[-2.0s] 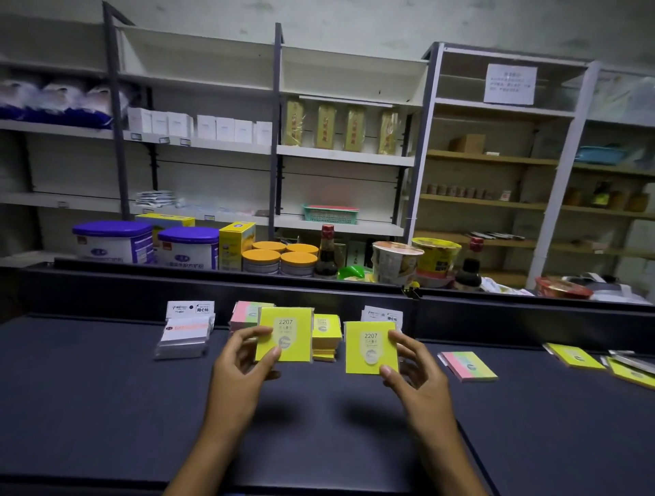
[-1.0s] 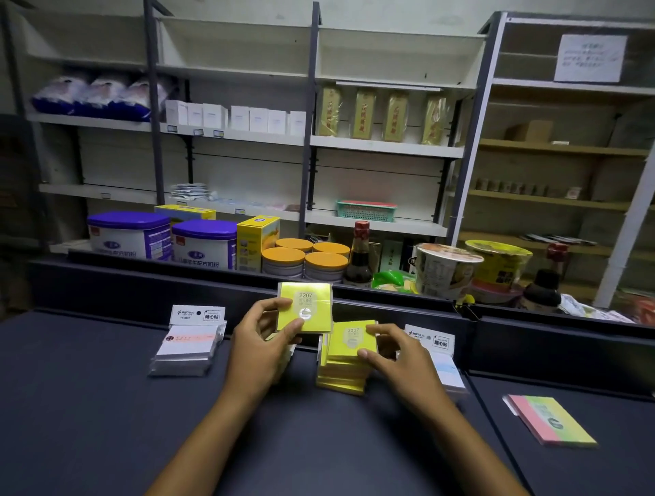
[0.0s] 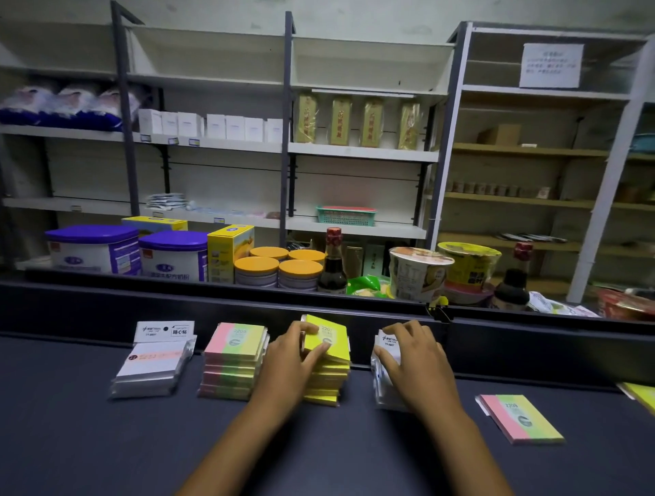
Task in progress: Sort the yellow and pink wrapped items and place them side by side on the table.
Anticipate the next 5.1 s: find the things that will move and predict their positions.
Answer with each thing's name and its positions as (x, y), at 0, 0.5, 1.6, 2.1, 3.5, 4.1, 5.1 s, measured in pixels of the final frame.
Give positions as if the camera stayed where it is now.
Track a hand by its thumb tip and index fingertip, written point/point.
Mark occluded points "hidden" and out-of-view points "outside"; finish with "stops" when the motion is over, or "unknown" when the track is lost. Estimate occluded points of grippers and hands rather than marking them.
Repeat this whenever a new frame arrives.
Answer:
pink and yellow sticky note pack: (520, 418) (520, 418) (520, 418) (520, 418) outside outside (601, 433)
left hand: (328, 340)/(318, 330) (326, 344)/(317, 334) (522, 427)/(496, 399) (548, 433)/(491, 399) outside outside (596, 475)/(562, 391)
right hand: (377, 341)/(384, 323) (377, 349)/(383, 332) (602, 461)/(606, 420) outside outside outside outside

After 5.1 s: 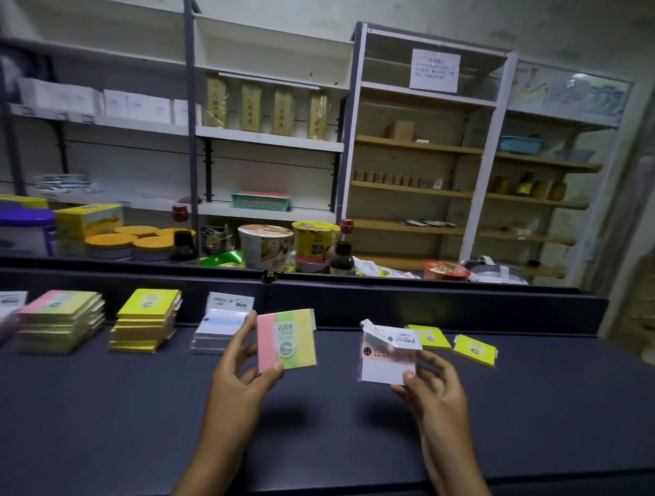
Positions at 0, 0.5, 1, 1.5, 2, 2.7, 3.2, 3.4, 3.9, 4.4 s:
pink and yellow sticky note pack: (287, 340) (168, 364) (20, 378) outside (44, 292) (28, 296) stops
white note pack with pink stripe: (389, 356) (299, 364) (186, 356) (54, 309) (41, 281) outside outside outside outside outside
left hand: (280, 368)/(260, 313) (160, 401)/(125, 341) (9, 417)/outside outside (33, 297)/(41, 275) outside outside outside outside outside
right hand: (407, 374)/(416, 353) (323, 380)/(320, 369) (219, 371)/(216, 347) (108, 322)/(100, 300) (97, 295)/(94, 274) (46, 299)/(54, 278) outside outside outside (73, 316)/(96, 296)

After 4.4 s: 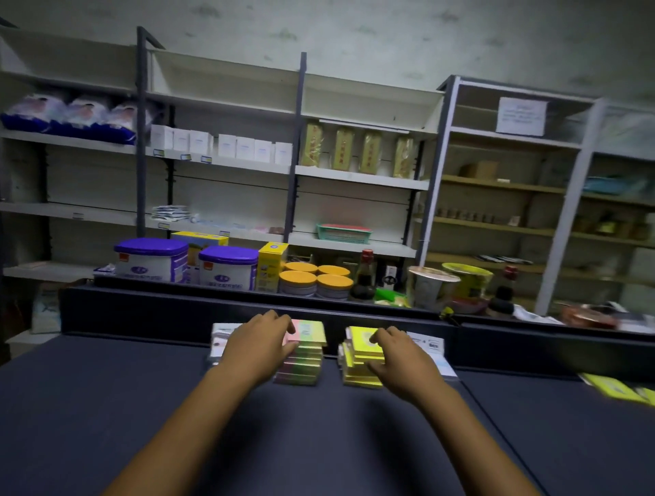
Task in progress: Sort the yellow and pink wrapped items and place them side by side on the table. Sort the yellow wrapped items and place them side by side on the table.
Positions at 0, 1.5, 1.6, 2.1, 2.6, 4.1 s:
yellow sticky note pack: (613, 387) (613, 387) (613, 387) (613, 387) (617, 391) (647, 350)
yellow sticky note pack: (648, 396) (648, 396) (648, 396) (648, 396) outside outside
left hand: (301, 335)/(297, 322) (645, 405)/(625, 386) (644, 400)/(624, 383) (642, 392)/(617, 378) (627, 401)/(591, 371) (647, 359)/(630, 332)
right hand: (365, 353)/(370, 336) outside outside outside outside outside

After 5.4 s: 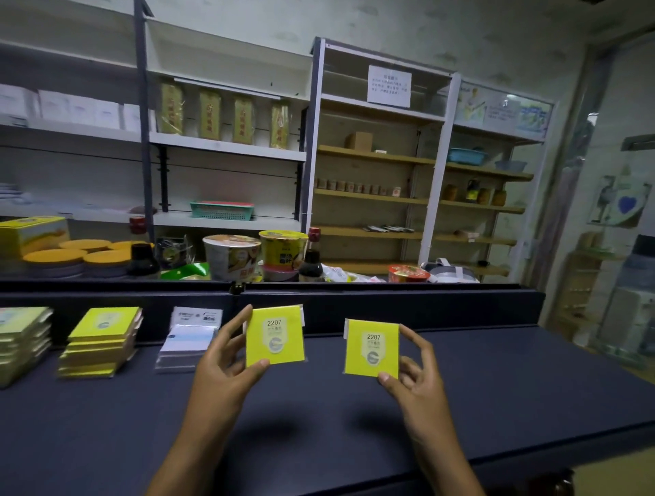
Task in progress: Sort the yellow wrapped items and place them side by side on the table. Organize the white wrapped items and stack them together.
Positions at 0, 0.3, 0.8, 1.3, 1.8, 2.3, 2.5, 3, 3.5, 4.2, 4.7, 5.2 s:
yellow sticky note pack: (275, 334) (213, 352) (51, 392) outside outside (60, 298) (86, 301) (107, 309) stops
yellow sticky note pack: (372, 348) (326, 355) (207, 368) (89, 315) (86, 308) (85, 316) hidden hidden hidden hidden hidden hidden
left hand: (268, 364)/(257, 310) (204, 386)/(191, 326) (35, 438)/(2, 355) outside outside (52, 316)/(39, 271) (78, 313)/(68, 270) (100, 314)/(93, 282) (92, 317)/(86, 285) outside outside outside
right hand: (379, 378)/(394, 330) (336, 386)/(353, 334) (226, 398)/(233, 343) (115, 336)/(117, 301) (107, 317)/(111, 298) (146, 315)/(156, 291) (166, 318)/(178, 289) (173, 316)/(185, 292) (171, 328)/(183, 304) (6, 398)/(55, 353) outside outside

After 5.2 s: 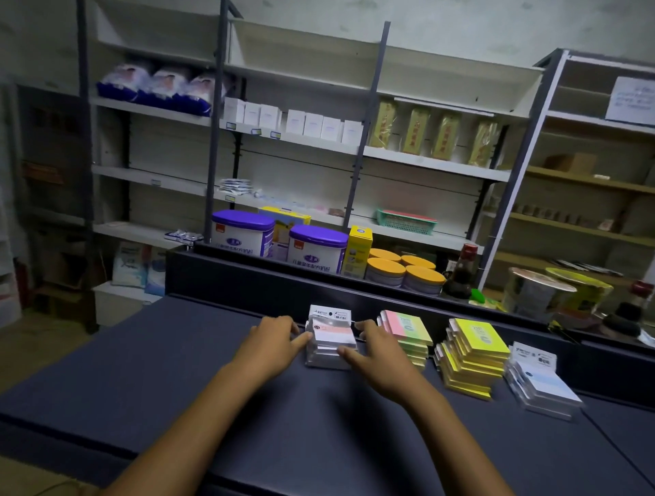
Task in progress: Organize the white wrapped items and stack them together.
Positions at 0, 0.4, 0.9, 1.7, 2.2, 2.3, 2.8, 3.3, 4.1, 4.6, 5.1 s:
white note pack with pink stripe: (333, 334) (331, 331) (329, 336) (326, 339) (326, 340) (325, 341) (316, 327) (319, 341) (323, 339) (324, 341) (320, 319)
stack of white note packs: (331, 343) (329, 340) (330, 327) (327, 329) (327, 330) (326, 331) (322, 318) (323, 333) (326, 333) (327, 335) (325, 315)
left hand: (311, 333)/(299, 334) (323, 331)/(317, 340) (309, 341)/(309, 310) (304, 341)/(316, 317) (303, 346)/(315, 319) (304, 351)/(312, 322) (311, 328)/(302, 296) (313, 338)/(312, 305) (311, 339)/(308, 306) (312, 339)/(312, 311) (309, 322)/(303, 311)
right hand: (338, 345)/(353, 323) (339, 332)/(346, 329) (334, 351)/(335, 319) (336, 353)/(328, 320) (336, 352)/(332, 321) (336, 356)/(331, 324) (322, 341)/(359, 305) (330, 351)/(338, 315) (332, 346)/(337, 315) (331, 346)/(338, 314) (324, 334)/(345, 312)

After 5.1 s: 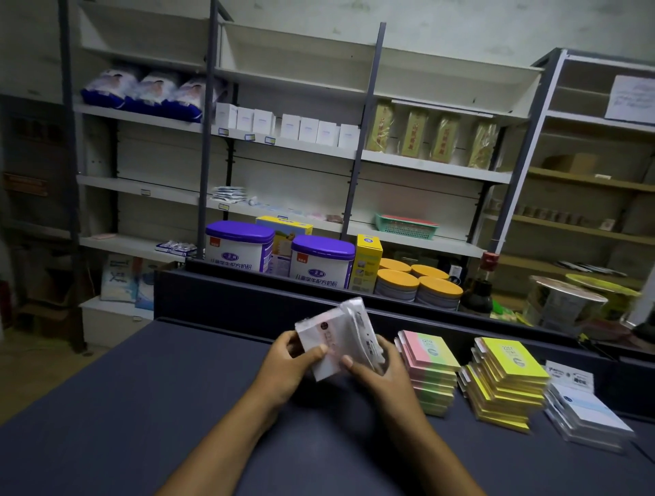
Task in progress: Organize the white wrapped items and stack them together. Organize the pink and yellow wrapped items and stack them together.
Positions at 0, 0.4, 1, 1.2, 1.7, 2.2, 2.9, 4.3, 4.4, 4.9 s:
pink and yellow sticky note pack: (429, 350) (429, 350) (429, 350) (429, 350) (429, 350) (429, 350) (429, 350) (427, 348) (424, 347) (420, 381)
white note pack with pink stripe: (334, 345) (338, 351) (336, 373) (337, 372) (327, 351) stops
stack of white note packs: (339, 340) (341, 337) (336, 359) (337, 359) (327, 358) stops
stack of pink and yellow note packs: (428, 373) (428, 373) (428, 373) (428, 373) (428, 373) (428, 373) (428, 373) (426, 369) (424, 360) (422, 370)
left hand: (322, 349)/(314, 335) (329, 363)/(318, 330) (314, 388)/(321, 360) (317, 385)/(316, 354) (317, 350)/(302, 374) (316, 378)/(313, 359) (301, 384)/(311, 362) (423, 355)/(404, 361) (415, 362)/(403, 349) (417, 392)/(400, 342)
right hand: (341, 365)/(363, 335) (346, 373)/(354, 342) (350, 388)/(349, 355) (351, 387)/(347, 356) (344, 354)/(340, 375) (336, 379)/(343, 355) (345, 394)/(344, 362) (438, 359)/(434, 365) (434, 367)/(433, 354) (425, 398)/(431, 350)

